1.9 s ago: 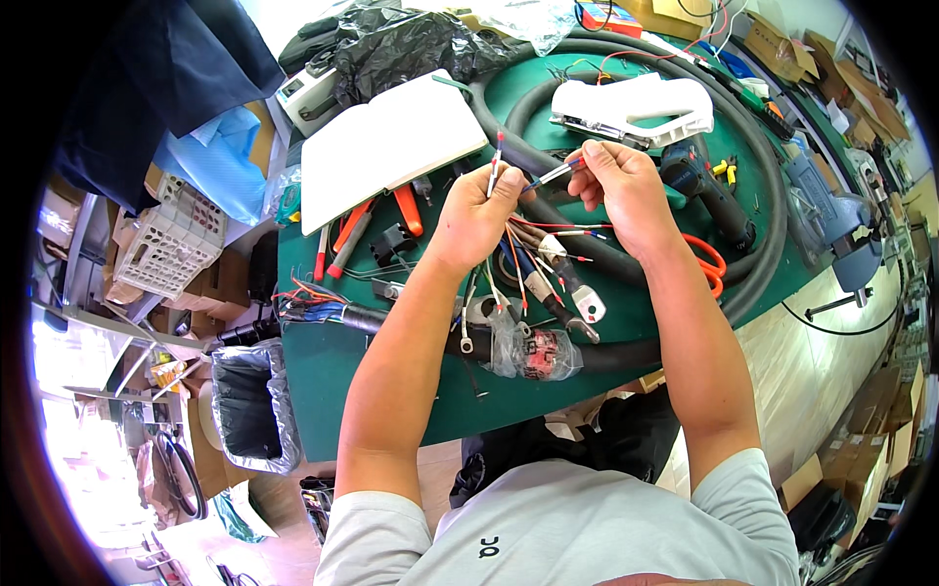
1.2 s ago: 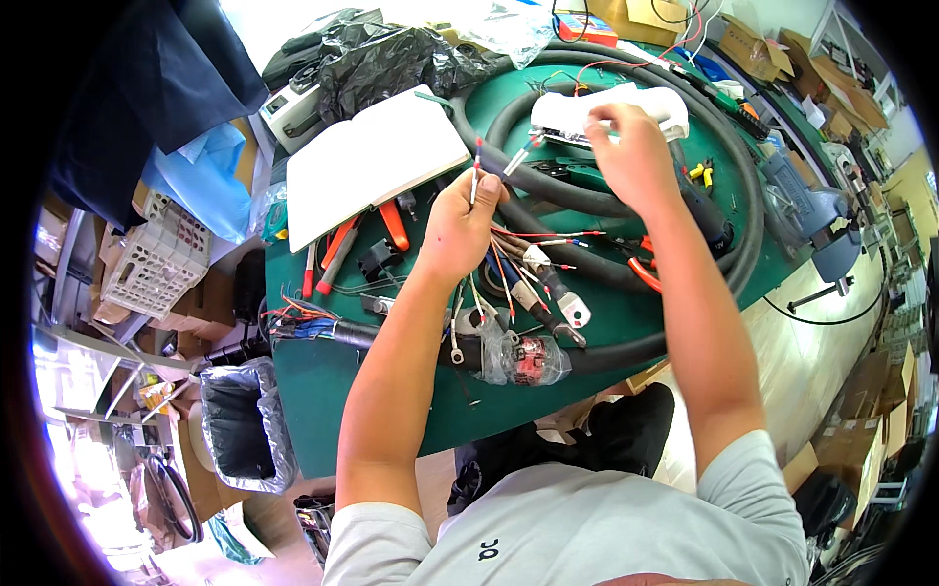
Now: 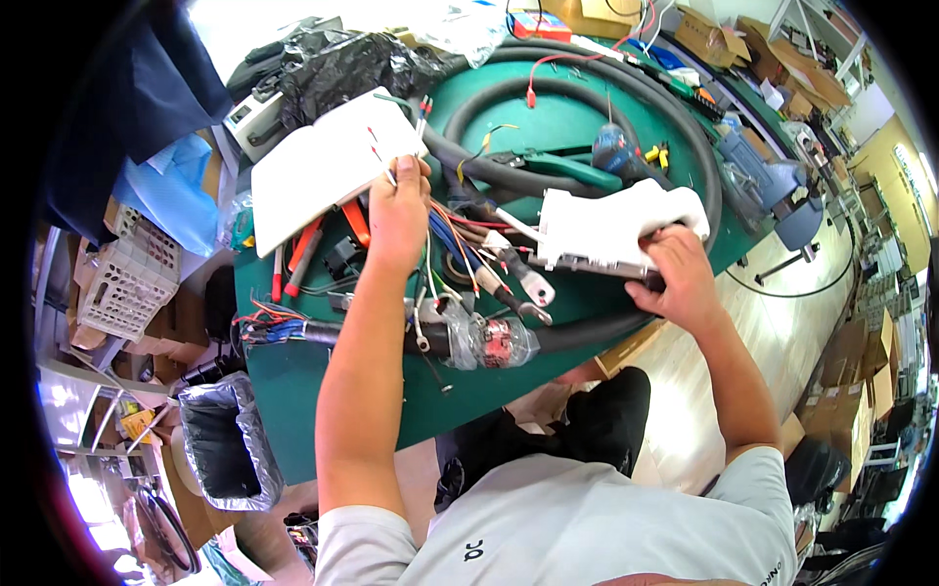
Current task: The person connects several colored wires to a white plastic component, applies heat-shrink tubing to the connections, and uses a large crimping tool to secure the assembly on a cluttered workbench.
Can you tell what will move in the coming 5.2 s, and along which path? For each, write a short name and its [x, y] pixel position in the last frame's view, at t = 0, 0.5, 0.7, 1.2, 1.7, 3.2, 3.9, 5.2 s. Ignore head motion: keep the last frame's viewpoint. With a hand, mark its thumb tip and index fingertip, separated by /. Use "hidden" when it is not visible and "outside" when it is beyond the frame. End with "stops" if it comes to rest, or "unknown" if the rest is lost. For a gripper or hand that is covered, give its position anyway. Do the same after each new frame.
white plastic charging-plug housing: [616, 227] [639, 218] [637, 217] [669, 200] [586, 192] [511, 138] [513, 125] [513, 125]
bunch of wires with white sleeves and red tips: [401, 158] [401, 159] [403, 160] [400, 159] [406, 161] [378, 162] [399, 159] [388, 162]
bunch of thin yellow and black wires: [491, 151] [491, 151] [491, 151] [491, 151] [491, 151] [491, 151] [475, 183] [493, 151]
left hand: [408, 155]/[427, 174] [408, 154]/[426, 176] [410, 154]/[428, 175] [408, 155]/[427, 176] [412, 155]/[429, 176] [384, 153]/[406, 170] [405, 154]/[425, 176] [393, 151]/[407, 184]
right hand: [633, 278]/[647, 242] [668, 266]/[680, 239] [675, 260]/[685, 232] [557, 224]/[563, 193] [601, 226]/[590, 169] [535, 194]/[520, 150] [488, 166]/[485, 174] [524, 127]/[508, 131]

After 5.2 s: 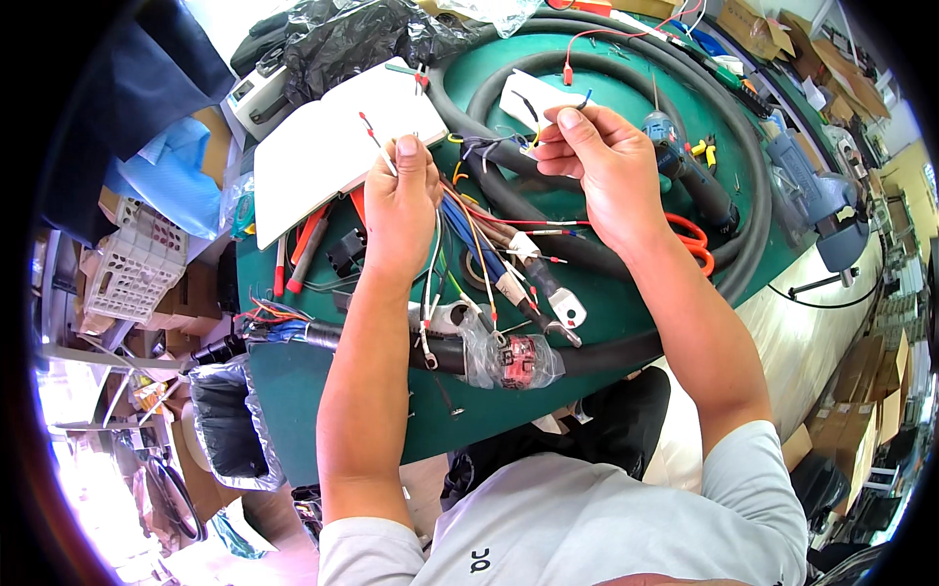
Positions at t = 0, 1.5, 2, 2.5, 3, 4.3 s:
bunch of wires with white sleeves and red tips: [399, 146] [417, 145] [430, 147] [441, 148] [438, 158] [421, 162]
bunch of thin yellow and black wires: [528, 141] [512, 156] [501, 148] [496, 152] [491, 146] [540, 122]
left hand: [406, 134]/[422, 173] [468, 146]/[474, 150] [477, 151]/[480, 154] [493, 162]/[494, 165] [494, 158]/[490, 172] [447, 144]/[471, 187]
right hand: [566, 112]/[546, 115] [537, 135]/[519, 141] [516, 162]/[509, 161] [506, 175]/[508, 173] [516, 160]/[519, 165] [584, 119]/[567, 113]

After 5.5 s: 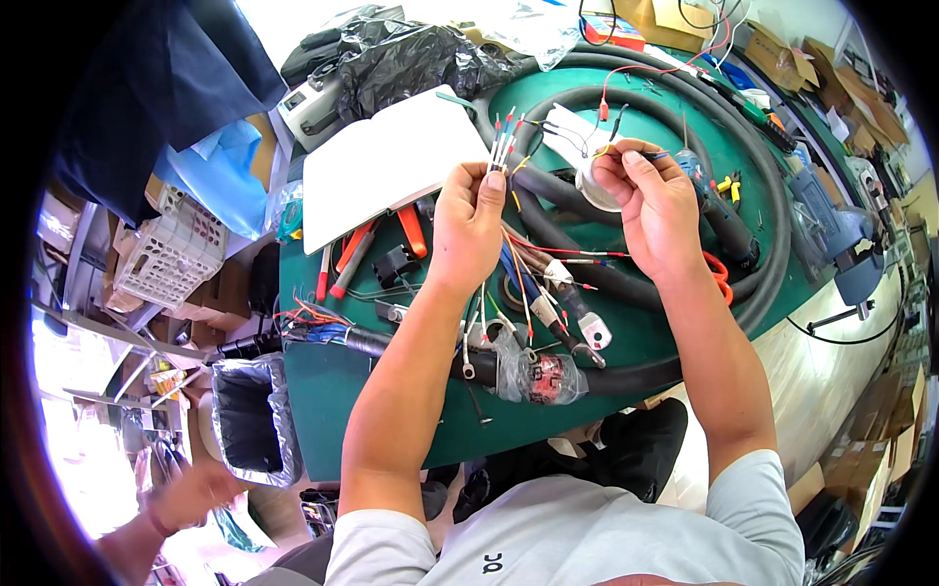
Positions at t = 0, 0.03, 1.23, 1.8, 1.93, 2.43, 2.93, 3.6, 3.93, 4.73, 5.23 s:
bunch of wires with white sleeves and red tips: [500, 151] [500, 151] [494, 164] [493, 165] [493, 165] [501, 172] [500, 175] [492, 174] [492, 172] [496, 175] [500, 178]
bunch of thin yellow and black wires: [587, 148] [587, 147] [592, 142] [585, 125] [583, 124] [575, 124] [579, 128] [584, 134] [576, 141] [570, 150] [569, 144]
left hand: [497, 170]/[501, 172] [497, 171]/[500, 172] [499, 178]/[496, 192] [498, 178]/[495, 194] [500, 179]/[495, 192] [513, 186]/[498, 198] [518, 187]/[498, 202] [508, 180]/[504, 183] [505, 179]/[505, 185] [508, 179]/[509, 189] [512, 186]/[511, 196]

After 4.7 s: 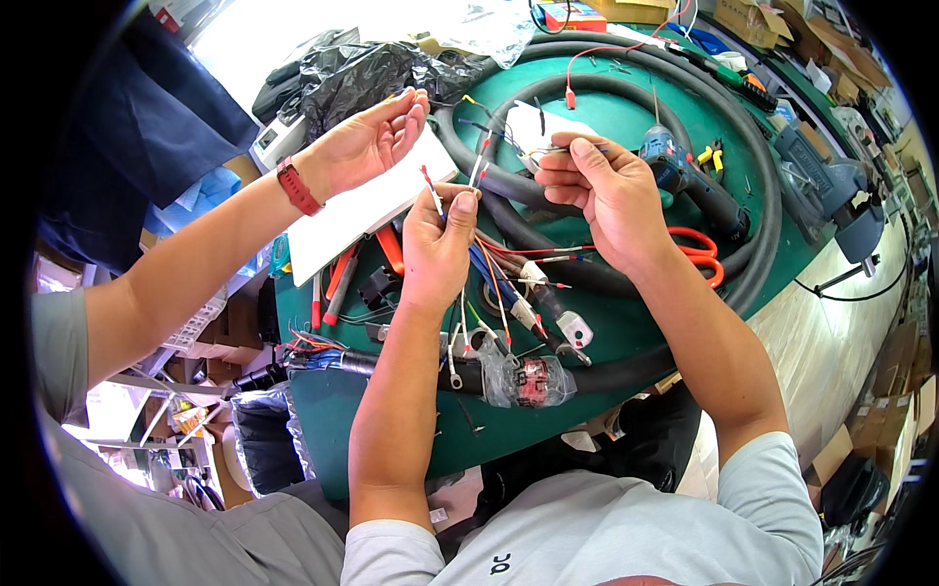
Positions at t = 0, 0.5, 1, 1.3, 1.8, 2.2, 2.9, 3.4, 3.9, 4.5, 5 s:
bunch of thin yellow and black wires: [525, 148] [522, 143] [511, 167] [515, 177] [513, 177] [512, 177] [520, 167] [523, 163] [525, 159] stops
left hand: [467, 190]/[472, 198] [472, 195]/[475, 204] [475, 195]/[479, 203] [480, 194]/[483, 198] [484, 199]/[487, 198] [482, 195]/[485, 196] [469, 192]/[492, 193] [461, 185]/[473, 194] [463, 197]/[462, 191] [470, 196]/[464, 188] [469, 199]/[477, 200]
right hand: [582, 140]/[554, 140] [575, 143]/[553, 139] [551, 156]/[533, 163] [538, 160]/[523, 171] [532, 162]/[517, 171] [532, 163]/[519, 173] [549, 146]/[535, 159] unknown

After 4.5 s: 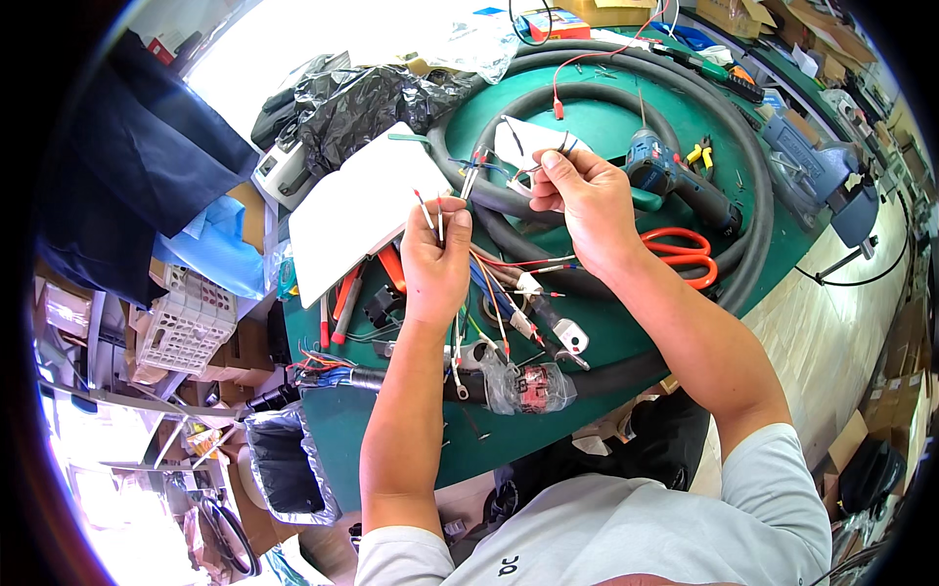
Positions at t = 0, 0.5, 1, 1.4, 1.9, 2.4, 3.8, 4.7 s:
bunch of wires with white sleeves and red tips: [450, 205] [462, 217] [477, 205] [479, 209] [476, 208] [475, 207] [482, 221] [482, 220]
left hand: [464, 214]/[458, 206] [464, 216]/[471, 217] [482, 206]/[487, 213] [490, 208]/[493, 211] [488, 206]/[487, 213] [486, 206]/[488, 213] [434, 201]/[456, 196] [461, 203]/[461, 181]
right hand: [550, 153]/[534, 159] [544, 153]/[529, 159] [525, 170]/[503, 170] [514, 181]/[501, 175] [519, 180]/[500, 171] [520, 180]/[503, 172] [548, 164]/[532, 168] [550, 168]/[535, 172]

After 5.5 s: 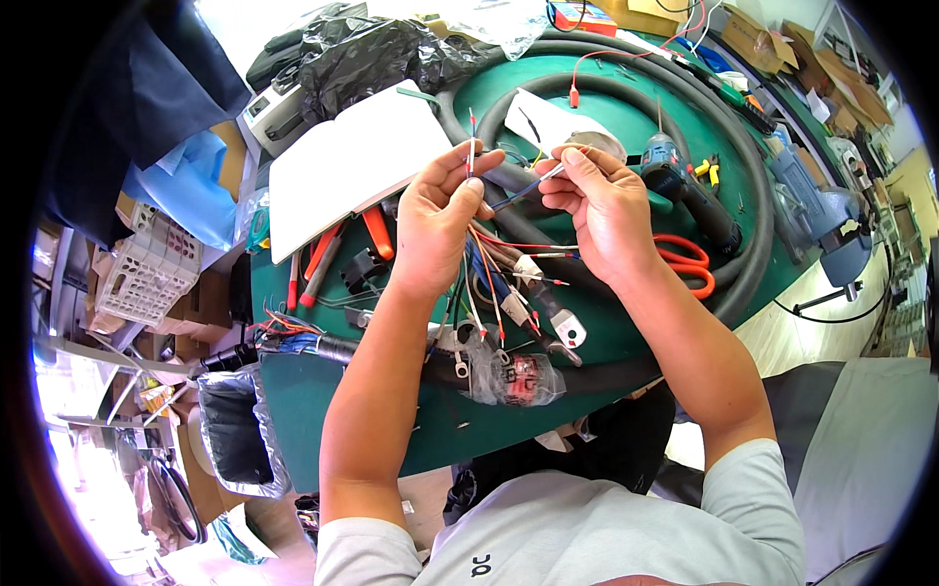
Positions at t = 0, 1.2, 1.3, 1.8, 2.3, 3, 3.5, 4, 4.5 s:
bunch of wires with white sleeves and red tips: [493, 192] [490, 190] [501, 190] [520, 198] [529, 171] [541, 177] [539, 180] [545, 179] [547, 171]
bunch of thin yellow and black wires: [528, 158] [510, 167] [517, 171] [540, 173] [547, 153] [546, 158] [534, 157] [547, 155] [538, 154]
left hand: [477, 181]/[476, 146] [484, 164]/[488, 163] [487, 164]/[490, 164] [520, 175]/[531, 185] [489, 121]/[525, 132] [520, 150]/[528, 144] [525, 167]/[522, 146] [519, 151]/[528, 150] [497, 148]/[510, 144]
right hand: [573, 151]/[555, 154] [553, 156]/[535, 160] [560, 155]/[543, 157] [574, 153]/[556, 154] [579, 150]/[562, 151] [584, 155]/[568, 153] [570, 155]/[552, 155] [581, 152]/[562, 151] [580, 150]/[561, 146]

